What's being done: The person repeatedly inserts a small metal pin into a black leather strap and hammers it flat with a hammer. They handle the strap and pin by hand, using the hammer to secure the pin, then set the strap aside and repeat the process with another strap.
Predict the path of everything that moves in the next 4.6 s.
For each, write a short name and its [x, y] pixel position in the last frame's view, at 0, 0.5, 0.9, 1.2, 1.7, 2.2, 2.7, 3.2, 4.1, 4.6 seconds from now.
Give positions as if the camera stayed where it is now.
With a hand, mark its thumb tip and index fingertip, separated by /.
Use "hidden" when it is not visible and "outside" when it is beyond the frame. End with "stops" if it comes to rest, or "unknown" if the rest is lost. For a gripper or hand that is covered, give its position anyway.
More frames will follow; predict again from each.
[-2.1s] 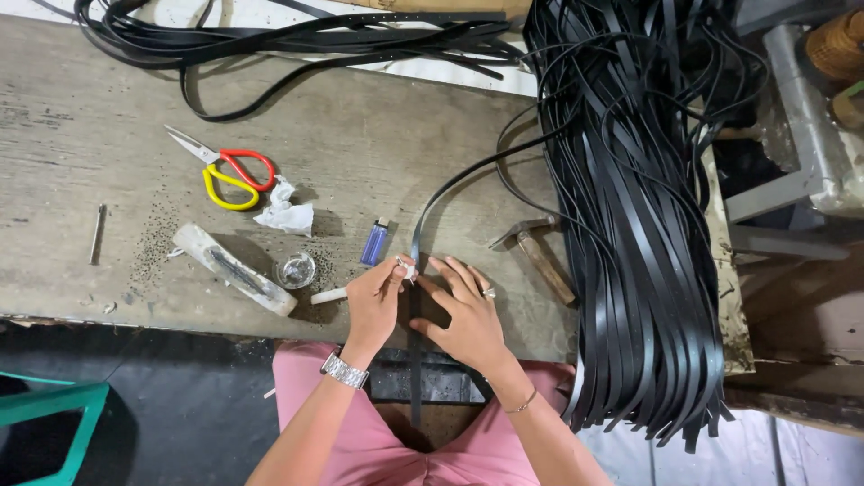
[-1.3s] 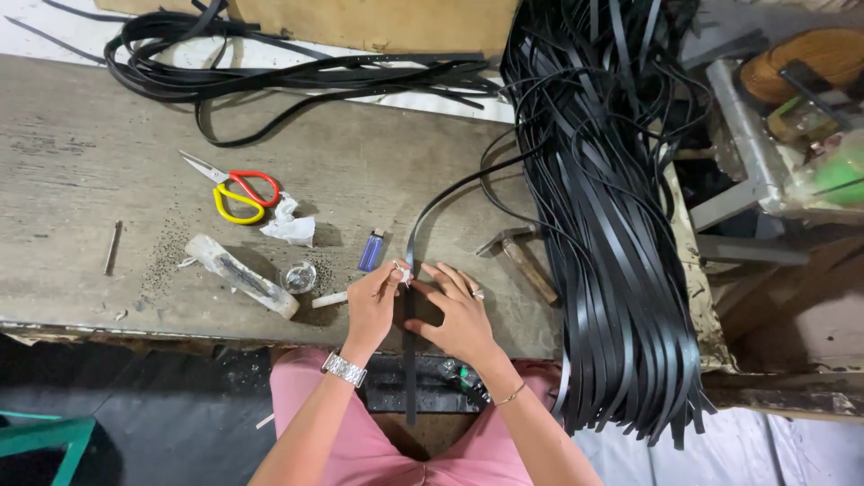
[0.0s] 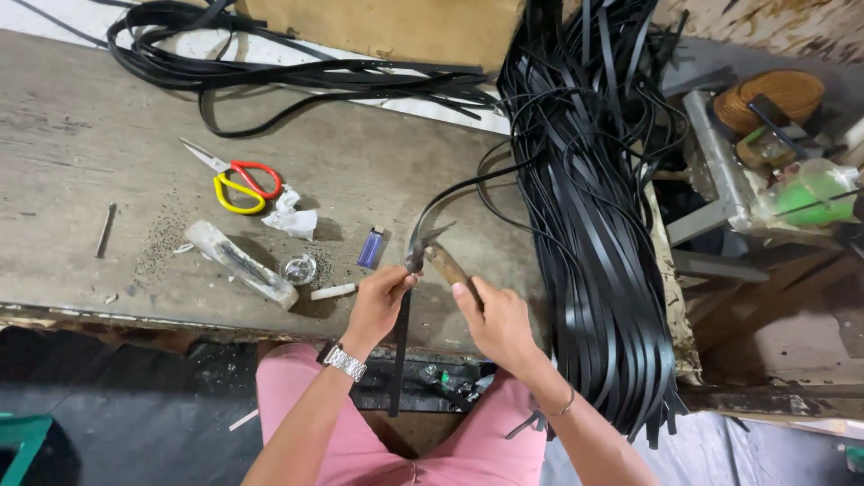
wooden-handled hammer: [445, 265] [455, 264] [503, 257] stops
metal pin with white wrapping: [413, 275] [413, 276] [415, 274] [415, 271] [379, 265] [393, 268] [397, 255] [399, 255] [377, 271] [369, 278]
black leather strap: [421, 219] [420, 223] [420, 221] [419, 220] [420, 229] [418, 231] [414, 233] [413, 232] [416, 243] [416, 243]
left hand: [413, 275]/[421, 272] [410, 273]/[421, 266] [415, 273]/[421, 269] [413, 270]/[418, 269] [365, 257]/[381, 254] [383, 263]/[393, 258] [392, 249]/[402, 261] [397, 251]/[406, 257] [364, 263]/[387, 270] [356, 265]/[377, 269]
right hand: [456, 286]/[480, 307] [470, 287]/[479, 307] [498, 275]/[512, 261] [413, 297]/[422, 268] [404, 316]/[413, 276] [404, 318]/[412, 275] [408, 313]/[413, 275] [408, 309]/[413, 272] [465, 314]/[484, 277] [490, 324]/[490, 312]

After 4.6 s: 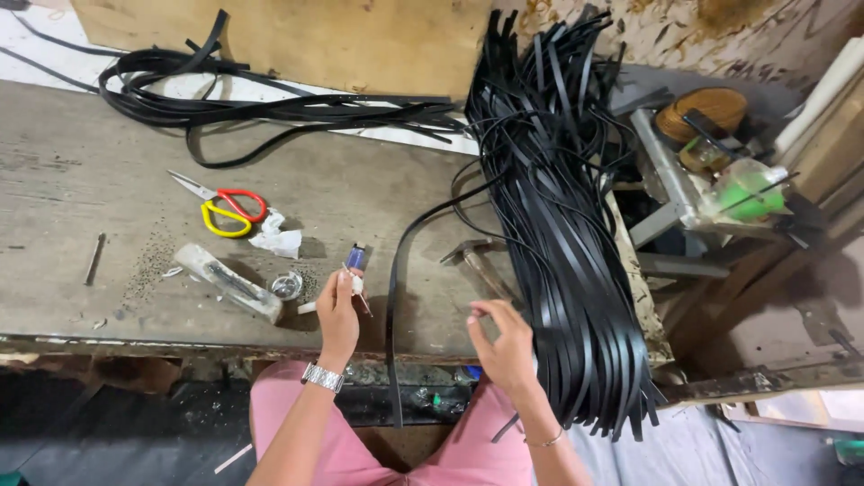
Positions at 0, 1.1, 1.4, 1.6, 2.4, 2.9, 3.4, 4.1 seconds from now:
left hand: [343, 274]/[363, 277] [353, 275]/[372, 282] [354, 271]/[371, 275] [357, 270]/[374, 275] [363, 274]/[378, 279] [362, 273]/[376, 280] [362, 274]/[377, 278] [351, 277]/[368, 276]
right hand: [472, 319]/[471, 308] [456, 304]/[453, 309] [464, 311]/[457, 308] [465, 306]/[455, 305] [471, 305]/[462, 290] [468, 305]/[459, 295] [463, 309]/[454, 304] [416, 305]/[408, 299]

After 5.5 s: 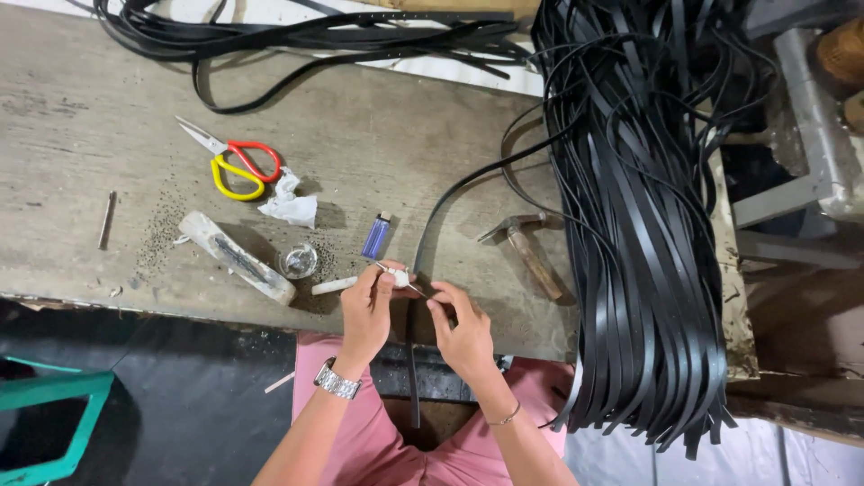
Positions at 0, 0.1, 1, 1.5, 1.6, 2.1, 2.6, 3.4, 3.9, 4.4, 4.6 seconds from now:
metal pin with white wrapping: [400, 278] [399, 277] [386, 277] [365, 286] [366, 287] [365, 291] [371, 292] stops
left hand: [386, 270]/[403, 268] [381, 272]/[401, 270] [370, 274]/[388, 268] [345, 274]/[369, 273] [345, 275]/[370, 274] [347, 281]/[374, 284] [354, 282]/[380, 286] [362, 279]/[383, 283] [362, 280]/[384, 290] [355, 279]/[379, 286] [356, 280]/[378, 287]
right hand: [431, 300]/[433, 286] [431, 301]/[434, 286] [444, 308]/[447, 290] [463, 285]/[465, 267] [435, 285]/[445, 254] [434, 363]/[426, 340] [424, 310]/[427, 271] [421, 330]/[428, 291] [420, 393]/[420, 384] [402, 343]/[417, 311] [400, 387]/[409, 354]

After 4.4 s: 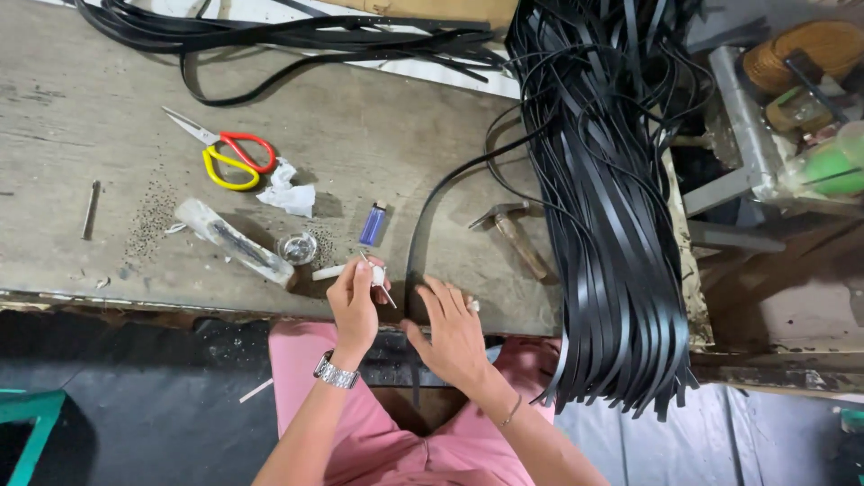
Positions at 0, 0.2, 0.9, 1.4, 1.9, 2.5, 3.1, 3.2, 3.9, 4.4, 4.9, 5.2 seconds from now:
wooden-handled hammer: [514, 236] [514, 236] [514, 236] [514, 236] [514, 236] [514, 236] [514, 231] [520, 233] [510, 272] [520, 235] [527, 236] [527, 236]
metal pin with white wrapping: [377, 275] [377, 278] [382, 275] [390, 263] [414, 247] [416, 250] [432, 257] [432, 258] [434, 261] [430, 259] [401, 247] [397, 248]
black leather strap: [420, 219] [420, 219] [429, 213] [428, 217] [436, 216] [434, 216] [439, 211] [438, 213] [435, 215] [439, 210] stops
left hand: [361, 263]/[384, 269] [362, 263]/[383, 271] [368, 262]/[388, 270] [379, 254]/[392, 255] [410, 240]/[414, 241] [415, 246]/[419, 245] [435, 263]/[430, 264] [436, 262]/[431, 263] [433, 267]/[437, 261] [433, 263]/[433, 261] [392, 239]/[402, 244] [385, 239]/[394, 239]
right hand: [406, 323]/[419, 293] [408, 364]/[416, 332] [413, 305]/[422, 271] [416, 322]/[426, 266] [416, 323]/[425, 269] [414, 322]/[424, 268] [515, 248]/[530, 241] [514, 248]/[529, 246] [482, 309]/[504, 319] [516, 251]/[530, 237] [413, 295]/[426, 259] [413, 297]/[430, 254]

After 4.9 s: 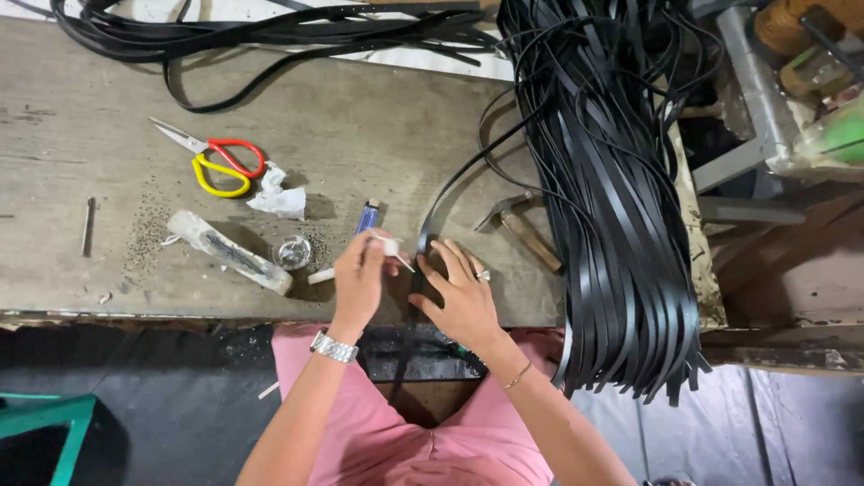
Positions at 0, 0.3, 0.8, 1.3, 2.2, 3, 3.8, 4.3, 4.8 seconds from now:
wooden-handled hammer: [522, 229] [522, 229] [522, 229] [522, 229] [522, 229] [519, 231] [458, 267] [517, 231] [525, 241]
metal pin with white wrapping: [391, 248] [387, 250] [389, 250] [394, 252] [404, 254] [415, 267] [418, 265] [413, 266] [378, 251]
black leather strap: [431, 211] [433, 210] [413, 216] stops
left hand: [381, 241]/[393, 245] [374, 242]/[384, 241] [378, 241]/[386, 239] [386, 243]/[393, 243] [398, 250]/[407, 250] [412, 267]/[420, 260] [411, 270]/[420, 253] [412, 270]/[418, 255] [378, 252]/[392, 255]
right hand: [408, 296]/[420, 258] [408, 297]/[423, 252] [404, 306]/[410, 254] [407, 316]/[411, 264] [406, 317]/[410, 264] [518, 249]/[529, 243] [465, 298]/[479, 292] [507, 261]/[509, 238] [410, 305]/[411, 269]

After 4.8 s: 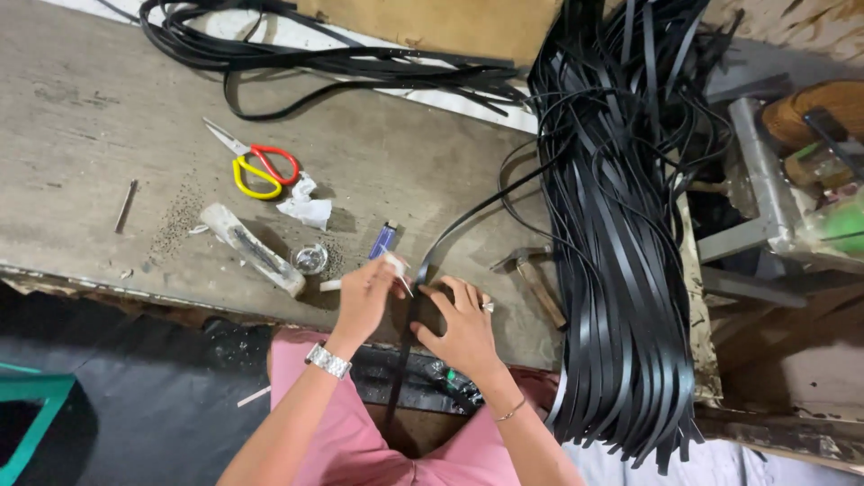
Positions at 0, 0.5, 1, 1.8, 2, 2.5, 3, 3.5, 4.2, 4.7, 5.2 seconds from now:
wooden-handled hammer: [532, 281] [532, 281] [532, 281] [532, 281] [532, 281] [532, 281] [532, 281] [532, 281] [531, 273] [477, 311] [480, 313]
metal pin with white wrapping: [396, 267] [396, 269] [390, 372] [413, 382] [420, 385] [406, 290] [422, 282] [422, 285] [435, 299] [432, 310] [428, 311]
left hand: [396, 269]/[408, 274] [390, 268]/[401, 265] [394, 368]/[399, 376] [416, 382]/[420, 386] [424, 384]/[426, 391] [408, 293]/[402, 307] [429, 285]/[419, 297] [428, 287]/[425, 296] [436, 306]/[439, 291] [427, 310]/[435, 300] [426, 316]/[435, 304]
right hand: [416, 326]/[423, 291] [416, 329]/[426, 282] [437, 274]/[438, 266] [411, 307]/[424, 274] [413, 339]/[428, 288] [414, 343]/[429, 284] [414, 341]/[429, 287] [415, 343]/[429, 288] [529, 289]/[549, 287] [475, 334]/[487, 314] [486, 329]/[506, 305]

